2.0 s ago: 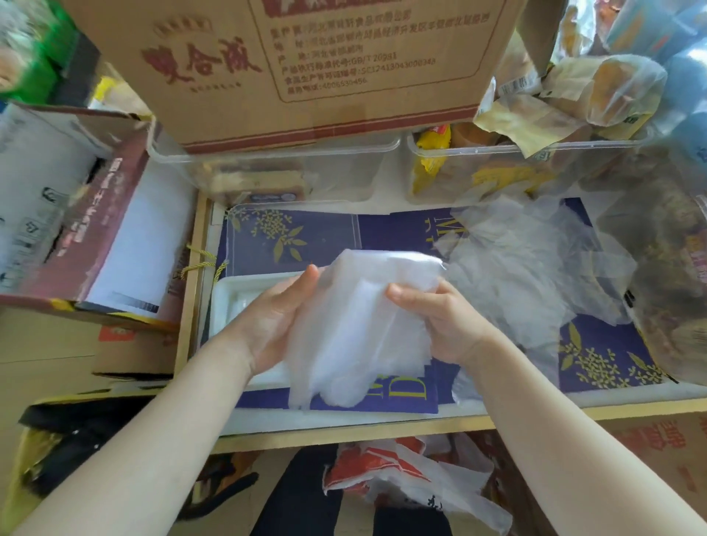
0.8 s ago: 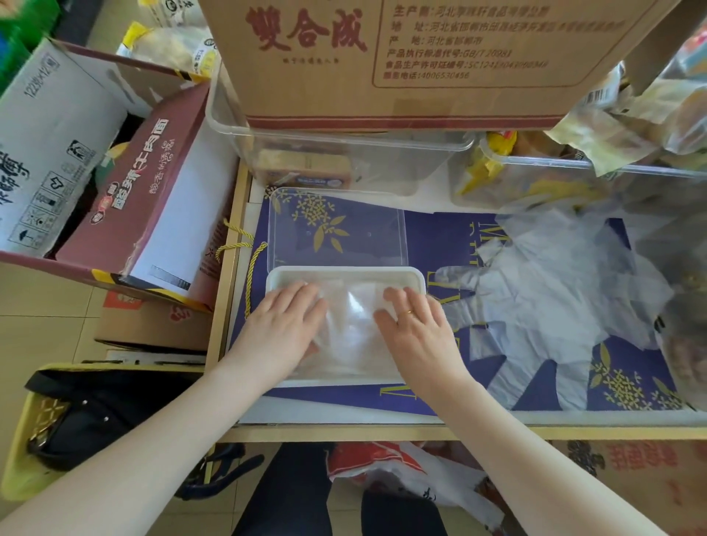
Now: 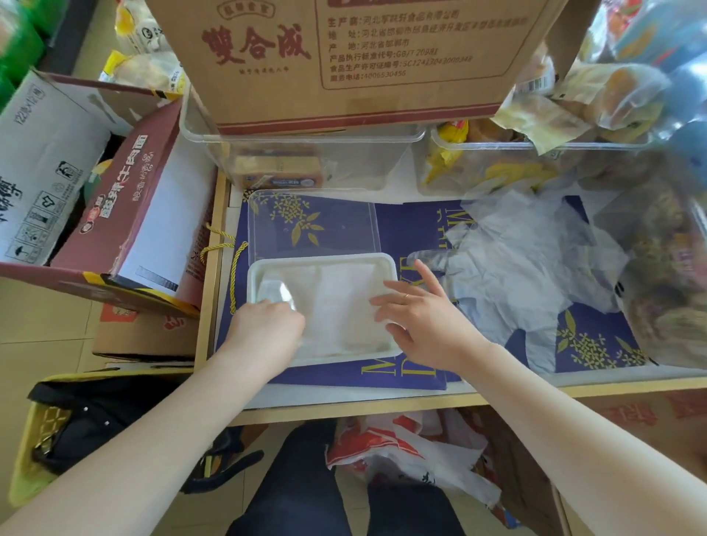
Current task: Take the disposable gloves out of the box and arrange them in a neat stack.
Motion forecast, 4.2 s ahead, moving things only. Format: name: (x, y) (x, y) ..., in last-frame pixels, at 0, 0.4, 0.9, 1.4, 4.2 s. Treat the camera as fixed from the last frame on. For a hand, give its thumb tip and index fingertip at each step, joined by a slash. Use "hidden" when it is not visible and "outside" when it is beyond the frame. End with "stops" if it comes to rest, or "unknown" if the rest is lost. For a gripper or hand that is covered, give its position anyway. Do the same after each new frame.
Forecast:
folded bunch of clear disposable gloves: (326, 307) (307, 299) stops
stack of clear disposable gloves: (519, 271) (519, 271) (512, 287) (567, 310) (521, 316)
left hand: (275, 322)/(289, 321) (423, 284)/(422, 287) (483, 269)/(488, 262) (552, 264)/(546, 262) (530, 249)/(514, 269)
right hand: (395, 326)/(386, 328) (504, 280)/(526, 248) (549, 283)/(548, 287) (590, 276)/(601, 259) (547, 297)/(537, 289)

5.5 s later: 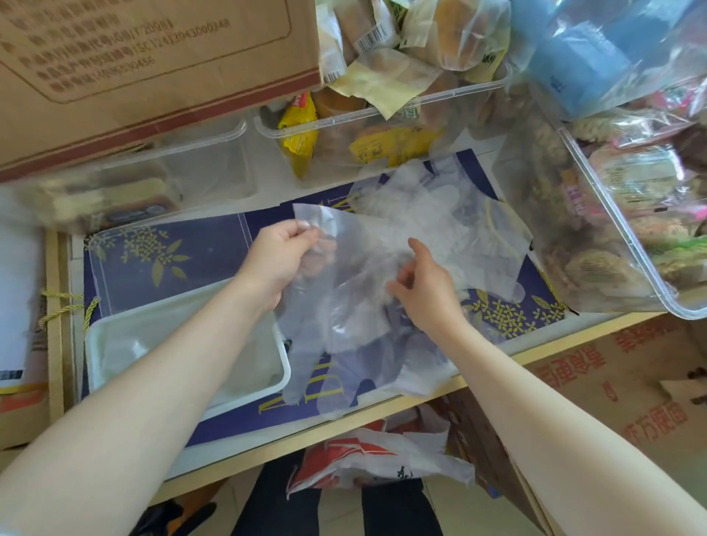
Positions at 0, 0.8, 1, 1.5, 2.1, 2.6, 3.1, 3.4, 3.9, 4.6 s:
stack of clear disposable gloves: (342, 298) (329, 205) (338, 206) (362, 266) (354, 307) (356, 260) (387, 317) (387, 301) (397, 301) (320, 305)
clear disposable glove: (409, 332) (462, 255) (508, 254) (409, 211) (404, 291) hidden hidden hidden hidden hidden
left hand: (317, 232)/(326, 235) (306, 146)/(303, 144) (303, 144)/(312, 144) (361, 204)/(385, 217) (347, 236)/(378, 226) (378, 294)/(446, 244) (387, 254)/(387, 250) (356, 214)/(370, 233) (345, 275)/(344, 284) (276, 258)/(287, 267)
right hand: (390, 279)/(411, 233) (510, 195)/(525, 189) (587, 154)/(573, 180) (410, 235)/(436, 288) (401, 258)/(412, 295) (365, 274)/(395, 210) (477, 253)/(435, 229) (458, 219)/(446, 247) (453, 239)/(453, 255) (419, 288)/(446, 248)

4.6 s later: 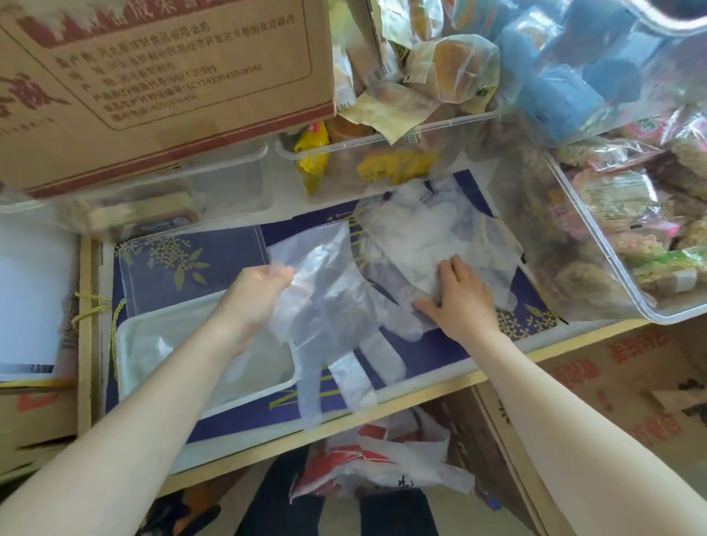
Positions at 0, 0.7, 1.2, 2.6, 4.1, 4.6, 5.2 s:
stack of clear disposable gloves: (329, 309) (334, 297) (315, 295) (302, 252) (351, 280) (355, 311) (351, 291)
clear disposable glove: (425, 243) (419, 256) (412, 287) (412, 248) (419, 249) hidden hidden
left hand: (290, 265)/(300, 274) (290, 261)/(307, 265) (283, 263)/(304, 265) (276, 223)/(296, 224) (338, 251)/(367, 268) (319, 283)/(324, 285) (318, 245)/(301, 262)
right hand: (420, 297)/(445, 260) (435, 270)/(432, 302) (481, 278)/(475, 288) (488, 177)/(503, 196) (422, 236)/(434, 207) (385, 254)/(389, 266) (467, 297)/(482, 268)

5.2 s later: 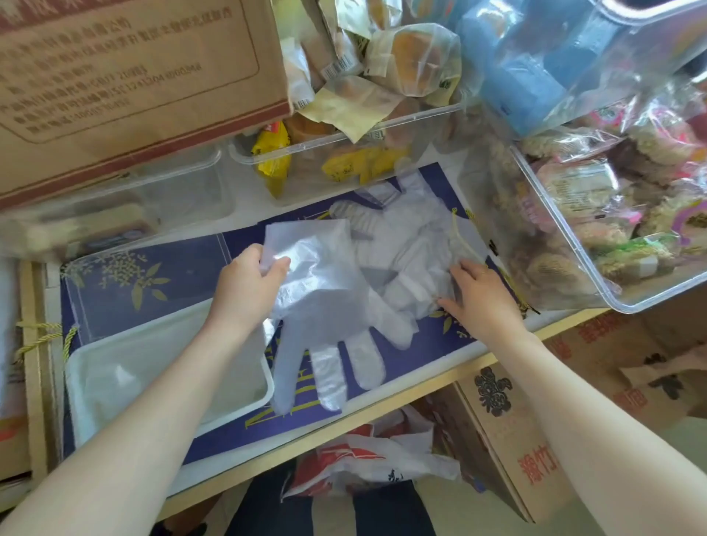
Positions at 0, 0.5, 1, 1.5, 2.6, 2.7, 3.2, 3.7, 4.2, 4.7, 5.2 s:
stack of clear disposable gloves: (323, 298) (318, 290) (304, 278) (273, 321) (269, 303) (271, 304) (323, 321) (352, 302) (356, 311) (347, 300) (309, 323)
clear disposable glove: (425, 265) (451, 273) (459, 307) (391, 316) (353, 338) (354, 323) hidden hidden hidden hidden hidden
left hand: (283, 254)/(267, 271) (278, 244)/(291, 255) (269, 229)/(290, 253) (229, 270)/(251, 283) (230, 235)/(263, 261) (239, 231)/(264, 266) (285, 229)/(316, 249) (299, 220)/(334, 233) (312, 268)/(311, 279) (292, 265)/(309, 274) (268, 257)/(272, 276)
right hand: (442, 293)/(455, 263) (485, 233)/(482, 231) (416, 205)/(392, 231) (456, 278)/(438, 277) (394, 322)/(393, 349) (391, 293)/(393, 313) (377, 230)/(374, 243) (414, 222)/(415, 244) (400, 244)/(395, 236) (387, 233)/(393, 222) (428, 283)/(451, 250)

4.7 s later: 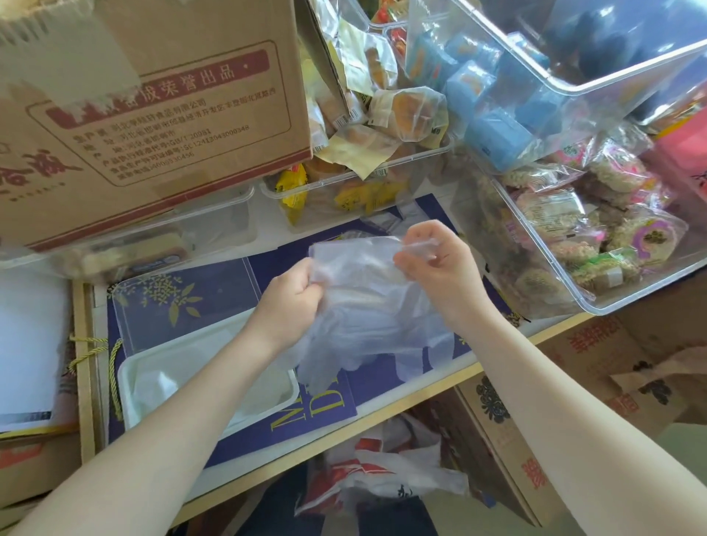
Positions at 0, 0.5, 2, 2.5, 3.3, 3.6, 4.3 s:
stack of clear disposable gloves: (365, 307) (330, 331) (311, 272) (371, 292) (361, 297) (367, 302) (389, 303)
clear disposable glove: (422, 259) (422, 259) (414, 318) hidden hidden hidden hidden
left hand: (317, 280)/(332, 287) (294, 275)/(298, 290) (271, 229)/(278, 242) (317, 228)/(347, 230) (322, 239)/(348, 241) (317, 237)/(352, 241) (332, 249)/(339, 269)
right hand: (396, 252)/(401, 242) (430, 297)/(449, 268) (428, 284)/(433, 245) (394, 204)/(399, 225) (395, 191)/(404, 202) (395, 209)/(406, 225) (409, 205)/(444, 160)

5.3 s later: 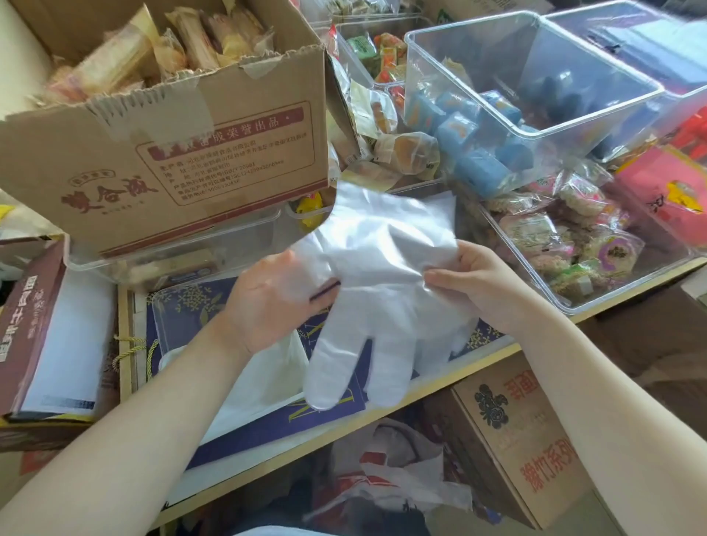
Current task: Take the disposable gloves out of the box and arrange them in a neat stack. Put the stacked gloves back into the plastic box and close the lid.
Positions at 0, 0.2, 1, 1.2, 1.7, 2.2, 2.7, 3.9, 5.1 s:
stack of clear disposable gloves: (381, 282) (390, 270) (397, 301) (401, 321) (394, 298) (390, 293) (390, 290) (385, 276) (238, 379)
left hand: (305, 247)/(345, 241) (327, 252)/(365, 262) (344, 279)/(345, 276) (286, 229)/(335, 242) (335, 263)/(321, 241) (349, 256)/(316, 226) (343, 259)/(322, 239) (357, 246)/(366, 248) (218, 357)/(190, 370)
right hand: (422, 278)/(415, 259) (425, 269)/(424, 255) (446, 295)/(448, 284) (461, 278)/(443, 294) (421, 275)/(423, 267) (416, 266)/(423, 269) (427, 255)/(426, 255) (419, 243)/(426, 250) (269, 334)/(270, 328)

